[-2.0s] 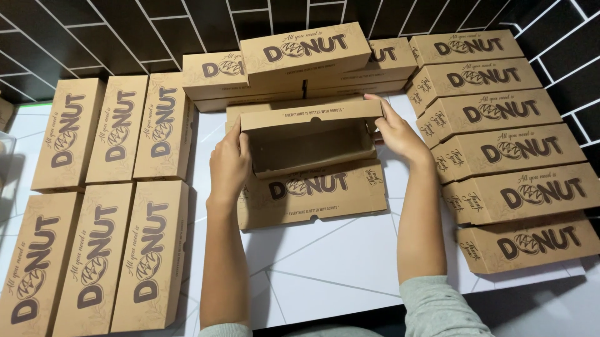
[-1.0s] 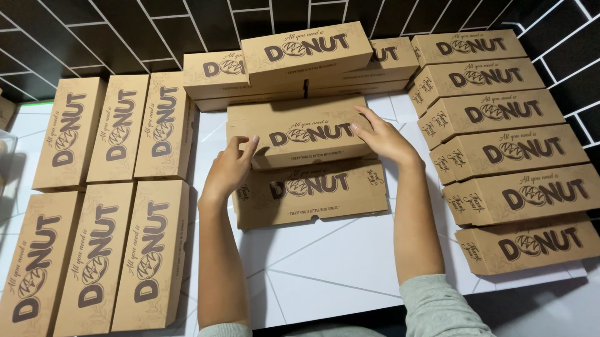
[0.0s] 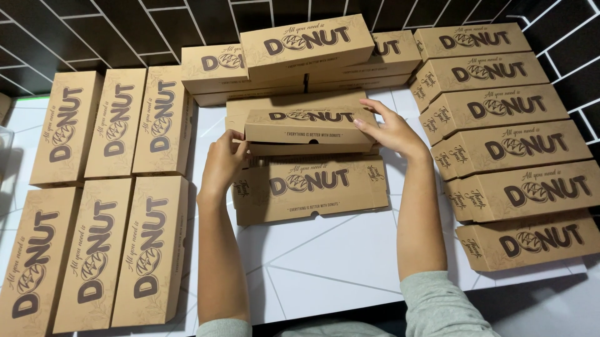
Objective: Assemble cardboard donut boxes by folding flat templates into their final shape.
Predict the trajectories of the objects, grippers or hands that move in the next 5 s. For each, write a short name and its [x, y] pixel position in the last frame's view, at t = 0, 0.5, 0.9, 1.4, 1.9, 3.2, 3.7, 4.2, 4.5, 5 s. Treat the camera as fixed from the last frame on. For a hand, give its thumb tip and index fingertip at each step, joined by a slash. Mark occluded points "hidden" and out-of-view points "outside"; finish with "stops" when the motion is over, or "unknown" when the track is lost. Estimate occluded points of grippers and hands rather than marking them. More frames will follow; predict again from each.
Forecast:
folded brown donut box: [311, 130] [313, 131] [312, 131] [312, 129] [310, 127] [297, 101] [402, 125] [573, 251] [552, 239] [555, 246]
left hand: [248, 145]/[247, 140] [249, 153]/[250, 146] [251, 153]/[249, 150] [249, 152]/[252, 146] [257, 132]/[248, 141] [232, 112]/[221, 103] [281, 124]/[275, 116] [273, 92]/[252, 59] [268, 72]/[259, 49] [297, 123]/[281, 96]
right hand: [354, 121]/[359, 99] [355, 127]/[360, 102] [351, 131]/[357, 104] [350, 134]/[356, 106] [348, 139]/[354, 105] [344, 109]/[374, 76] [469, 127]/[493, 110] outside outside outside

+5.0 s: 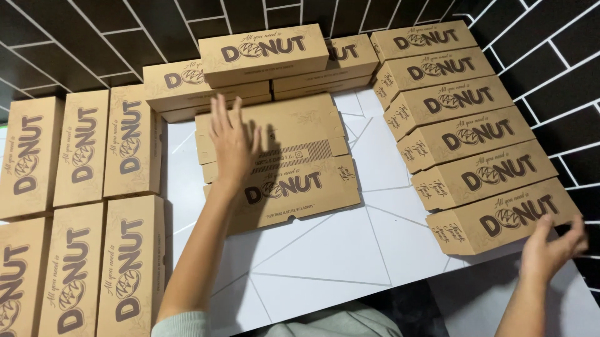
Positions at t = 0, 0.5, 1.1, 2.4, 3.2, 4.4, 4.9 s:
folded brown donut box: [510, 218] [496, 216] stops
donut box cardboard template: [278, 157] [278, 157] [268, 148] [279, 155] [274, 162] [272, 160] [270, 154]
left hand: [259, 124]/[238, 99] [274, 224]/[273, 179] [268, 206]/[264, 193] [177, 134]/[176, 130] [203, 202]/[187, 201] [224, 213]/[220, 209] [220, 193]/[221, 193]
right hand: [550, 218]/[579, 217] [309, 216]/[307, 196] [297, 202]/[293, 193] [365, 95]/[368, 93] [350, 166]/[358, 165] [344, 195]/[345, 186] [342, 168]/[338, 169]

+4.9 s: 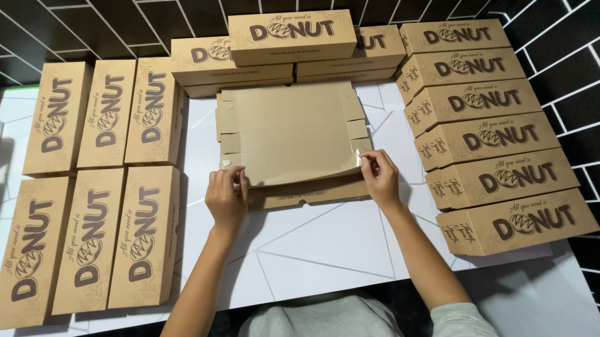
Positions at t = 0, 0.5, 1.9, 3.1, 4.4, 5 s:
left hand: [241, 170]/[242, 170] [348, 183]/[350, 166] [355, 174]/[360, 157] [212, 178]/[214, 170] [231, 178]/[233, 179] [233, 177]/[234, 180]
right hand: [364, 157]/[360, 158] [364, 161]/[361, 159] [372, 158]/[370, 167] [346, 165]/[346, 166] [247, 188]/[240, 177] [246, 188]/[239, 175]

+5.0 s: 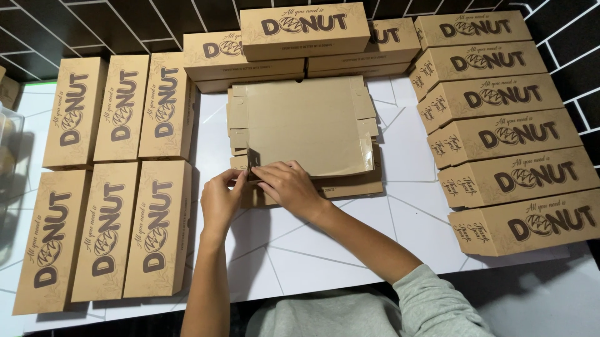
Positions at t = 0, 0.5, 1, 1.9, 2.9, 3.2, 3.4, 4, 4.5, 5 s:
donut box cardboard template: [303, 129] [303, 128] [304, 128] [304, 129] [304, 130] [304, 136] [305, 141] [319, 127] [312, 115] [311, 126]
left hand: [247, 174]/[247, 176] [249, 169]/[244, 162] [252, 170]/[246, 162] [230, 143]/[229, 144] [259, 136]/[243, 140] [261, 142]/[252, 144] [263, 146]/[255, 147] [261, 135]/[253, 138] [254, 125]/[256, 114] [253, 123]/[251, 128]
right hand: [260, 184]/[252, 172] [280, 179]/[275, 173] [372, 157]/[380, 150] [386, 121]/[379, 133] [355, 125]/[371, 127] [356, 131]/[361, 129] [359, 132]/[361, 126] [371, 119]/[382, 118] [372, 111]/[374, 104] [369, 114]/[362, 110]

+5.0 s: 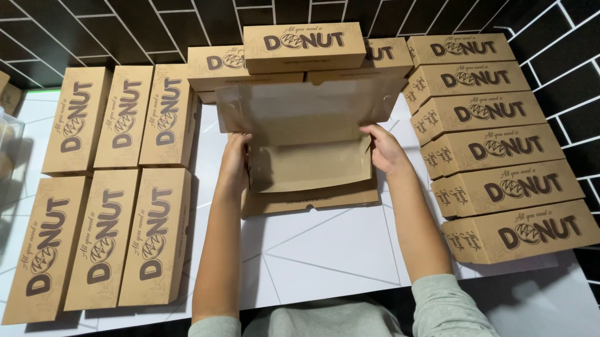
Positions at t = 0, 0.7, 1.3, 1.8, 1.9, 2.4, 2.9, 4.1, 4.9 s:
donut box cardboard template: [309, 139] [309, 157] [308, 154] [298, 141] [294, 138] [275, 132] [279, 130] [281, 129] [276, 124]
left hand: [253, 135]/[251, 140] [269, 141]/[263, 135] [266, 141]/[261, 140] [241, 137]/[249, 151] [237, 135]/[247, 149] [315, 143]/[315, 141] [339, 149]/[337, 146] [345, 140]/[338, 141] [337, 131]/[336, 130]
right hand: [365, 128]/[358, 124] [344, 133]/[346, 137] [347, 130]/[353, 132] [352, 129]/[353, 131] [347, 136]/[349, 132] [330, 134]/[335, 130] [339, 137]/[339, 142] [340, 131]/[344, 148] [341, 127]/[346, 127]

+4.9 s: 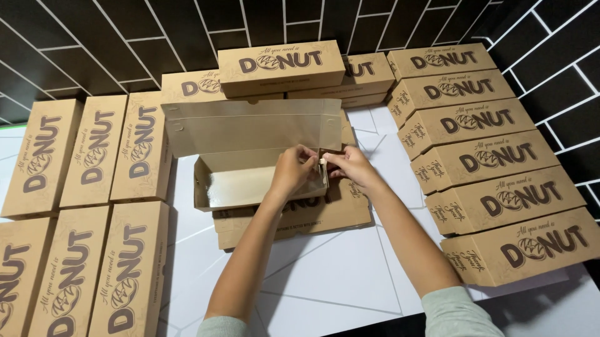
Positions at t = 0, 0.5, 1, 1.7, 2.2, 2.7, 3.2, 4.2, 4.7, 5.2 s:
donut box cardboard template: [257, 157] [260, 163] [258, 161] [277, 152] [276, 154] [290, 154] [295, 157] [298, 156] [295, 157] [283, 154]
left hand: [319, 161]/[318, 159] [314, 157]/[315, 156] [316, 158]/[316, 157] [300, 161]/[300, 158] [218, 164]/[213, 168] [232, 168]/[227, 171] [236, 179]/[233, 178] [232, 172]/[232, 173] [237, 171]/[231, 173] [251, 157]/[243, 147]
right hand: [323, 157]/[329, 155] [322, 154]/[325, 144] [326, 154]/[326, 147] [330, 156]/[334, 151] [330, 152]/[347, 157] [239, 177]/[233, 163] [245, 178]/[230, 162] [248, 178]/[233, 158] [249, 180]/[238, 167] [359, 138]/[367, 117]

